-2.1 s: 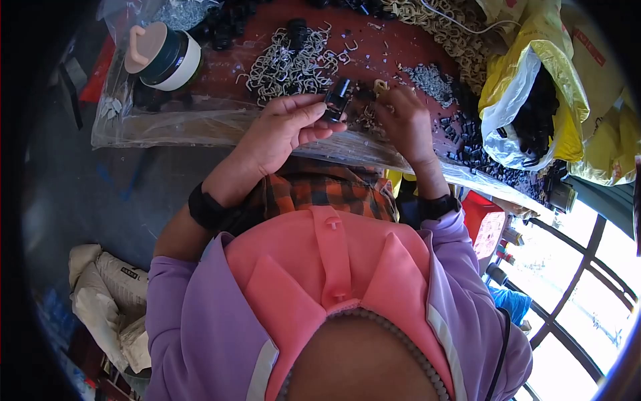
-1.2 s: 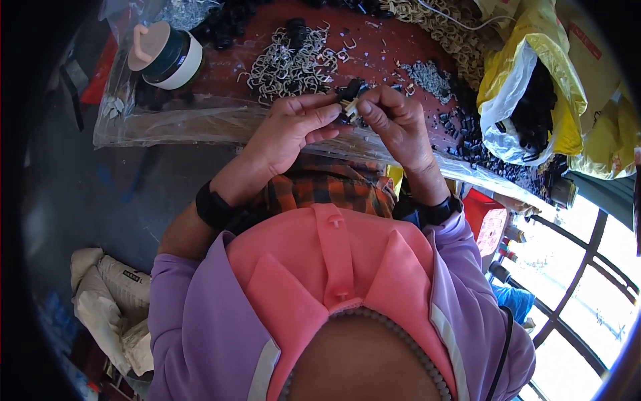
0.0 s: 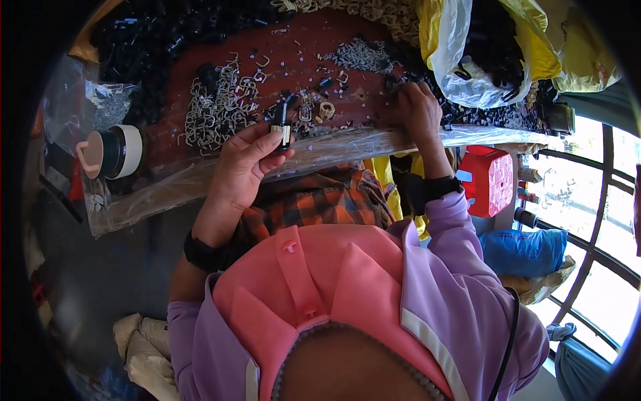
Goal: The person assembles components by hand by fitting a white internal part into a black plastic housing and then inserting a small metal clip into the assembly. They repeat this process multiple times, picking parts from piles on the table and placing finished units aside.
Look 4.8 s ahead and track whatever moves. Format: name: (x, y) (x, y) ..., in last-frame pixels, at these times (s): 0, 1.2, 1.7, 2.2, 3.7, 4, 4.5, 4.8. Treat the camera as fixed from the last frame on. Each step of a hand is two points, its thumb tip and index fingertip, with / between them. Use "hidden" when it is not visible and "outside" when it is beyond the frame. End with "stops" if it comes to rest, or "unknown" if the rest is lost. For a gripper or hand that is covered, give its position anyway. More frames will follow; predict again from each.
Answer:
black plastic valve core: (279, 124) (277, 123) (288, 122) (296, 116) (278, 114) (290, 127) (280, 138) hidden
beige plastic clip: (282, 134) (279, 134) (289, 134) hidden (267, 118) (277, 129) hidden hidden
small black plastic insert: hidden (369, 78) (289, 110) (305, 101) hidden hidden hidden hidden
black plastic housing with lever: hidden hidden hidden hidden (482, 63) (339, 118) (316, 130) (311, 140)
left hand: (273, 134)/(281, 128) (268, 134)/(276, 128) (276, 131)/(282, 123) (288, 128)/(297, 118) (261, 118)/(270, 107) (273, 128)/(280, 118) (271, 136)/(277, 130) (275, 139)/(281, 131)
right hand: (403, 93)/(407, 88) (375, 81)/(371, 67) (304, 129)/(297, 124) (313, 135)/(311, 113) (482, 73)/(492, 69) (365, 130)/(357, 91) (344, 151)/(325, 107) (339, 156)/(325, 118)

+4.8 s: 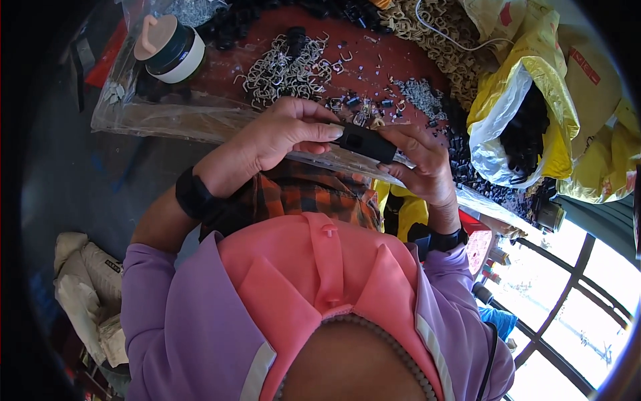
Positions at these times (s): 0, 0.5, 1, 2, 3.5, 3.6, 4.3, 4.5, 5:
black plastic housing with lever: (366, 142) (356, 163) (363, 156) hidden hidden hidden hidden hidden hidden
black plastic valve core: (295, 41) (295, 41) (295, 41) hidden (367, 98) (367, 98) (354, 108) (326, 96) (297, 86)
left hand: (337, 126)/(340, 122) (353, 132)/(356, 126) (361, 145)/(368, 128) (298, 36)/(301, 16) (357, 94)/(364, 95) (357, 95)/(363, 97) (346, 115)/(352, 115) (314, 98)/(324, 100) (282, 87)/(293, 84)
right hand: (382, 168)/(387, 131) (348, 186)/(360, 116) (359, 173)/(371, 108) (416, 224)/(420, 212) (370, 109)/(373, 106) (370, 110)/(373, 106) (359, 127)/(361, 121) (364, 112)/(366, 106) (340, 76)/(345, 63)

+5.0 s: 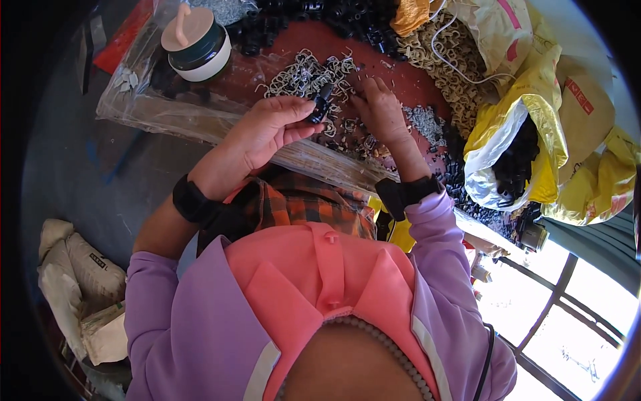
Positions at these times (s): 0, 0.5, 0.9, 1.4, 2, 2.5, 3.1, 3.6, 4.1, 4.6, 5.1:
black plastic valve core: (319, 105) (335, 101) (341, 107) (345, 114) (353, 132) (352, 140) (361, 126) (335, 116) (323, 108) (330, 112) (327, 106)
U-shaped metal clip: hidden hidden (349, 118) (357, 121) (348, 140) hidden hidden hidden hidden hidden hidden
left hand: (306, 104)/(315, 102) (319, 104)/(328, 99) (320, 112)/(334, 101) (321, 115)/(335, 109) (332, 129)/(343, 127) (334, 141)/(343, 139) (338, 143)/(345, 134) (320, 127)/(329, 125) (314, 118)/(321, 116) (316, 117)/(321, 115) (316, 113)/(322, 111)
right hand: (355, 97)/(361, 85) (361, 102)/(348, 117) (356, 115)/(346, 126) (367, 125)/(364, 122) (359, 144)/(362, 142) (352, 156)/(355, 154) (351, 149)/(363, 145) (393, 67)/(403, 52) (424, 100)/(435, 89) (444, 157)/(446, 157) (445, 145)/(449, 146)

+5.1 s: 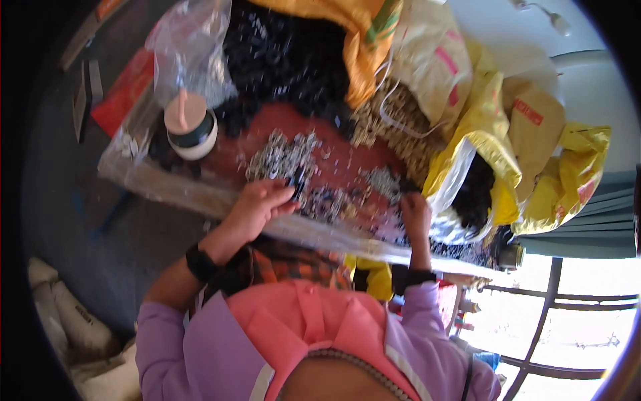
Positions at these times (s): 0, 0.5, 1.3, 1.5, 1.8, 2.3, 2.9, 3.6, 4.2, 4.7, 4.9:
black plastic valve core: (296, 184) (296, 187) (296, 186) (302, 194) (312, 190) (317, 212) (307, 243) (314, 220) (315, 201) (330, 203) (329, 206)
beige plastic clip: (348, 212) (348, 212) (343, 210) (342, 210) (327, 211) (330, 222) (319, 247) (314, 229) (316, 209) (328, 215) (329, 218)
left hand: (288, 190)/(293, 187) (285, 192)/(294, 186) (287, 193)/(289, 188) (294, 200)/(299, 196) (303, 198)/(310, 192) (308, 213)/(311, 212) (308, 235)/(313, 235) (306, 227)/(312, 224) (307, 209)/(312, 205) (322, 216)/(325, 205) (323, 221)/(324, 207)
right hand: (403, 198)/(407, 199) (328, 163)/(329, 153) (350, 221)/(348, 214) (340, 215)/(341, 206) (324, 215)/(325, 202) (333, 229)/(333, 208) (327, 254)/(317, 233) (348, 240)/(353, 218) (400, 232)/(404, 224) (406, 219)/(410, 215) (390, 221)/(396, 213)

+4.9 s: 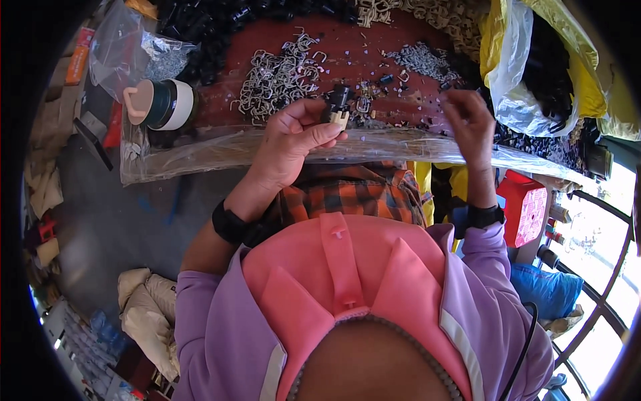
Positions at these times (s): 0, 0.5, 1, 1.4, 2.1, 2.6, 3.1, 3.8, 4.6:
black plastic valve core: (338, 104) (347, 132) (347, 125) (340, 110) (345, 112) (346, 121) (347, 121) (345, 124) (329, 112)
beige plastic clip: (339, 119) (352, 139) (358, 134) (360, 128) (363, 115) (351, 125) (350, 123) (350, 124) (330, 119)
left hand: (333, 125)/(335, 108) (334, 129)/(343, 122) (335, 123)/(343, 118) (323, 110)/(334, 104) (326, 114)/(340, 109) (331, 124)/(341, 122) (331, 123)/(341, 121) (326, 123)/(340, 124) (316, 116)/(330, 117)
right hand: (443, 107)/(448, 94) (360, 145)/(359, 128) (367, 135)/(370, 120) (394, 112)/(391, 105) (373, 107)/(366, 112) (359, 118)/(361, 117) (360, 114)/(361, 119) (362, 113)/(362, 119) (389, 80)/(388, 70)

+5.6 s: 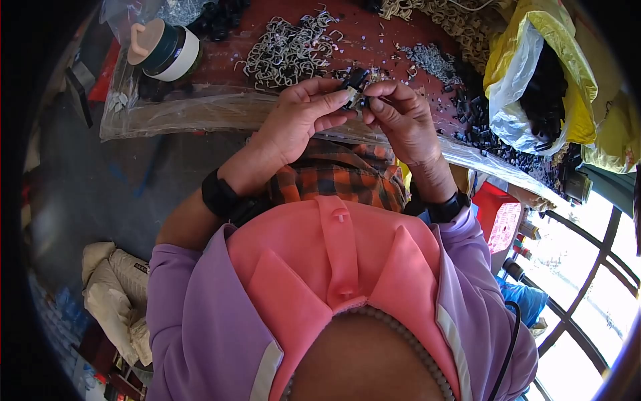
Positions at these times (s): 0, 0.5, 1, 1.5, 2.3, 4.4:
black plastic valve core: (353, 89) (358, 100) (353, 110) (345, 104) (369, 109) hidden
beige plastic clip: (352, 96) (357, 104) (350, 106) (343, 108) (360, 108) hidden
left hand: (340, 93)/(346, 84) (346, 100)/(351, 94) (344, 107)/(351, 108) (336, 97)/(342, 106) (359, 106)/(364, 104) (321, 20)/(312, 8)
right hand: (375, 102)/(370, 91) (373, 98)/(366, 86) (355, 118)/(366, 100) (471, 87)/(477, 89) (496, 126)/(505, 117) (460, 208)/(462, 207)

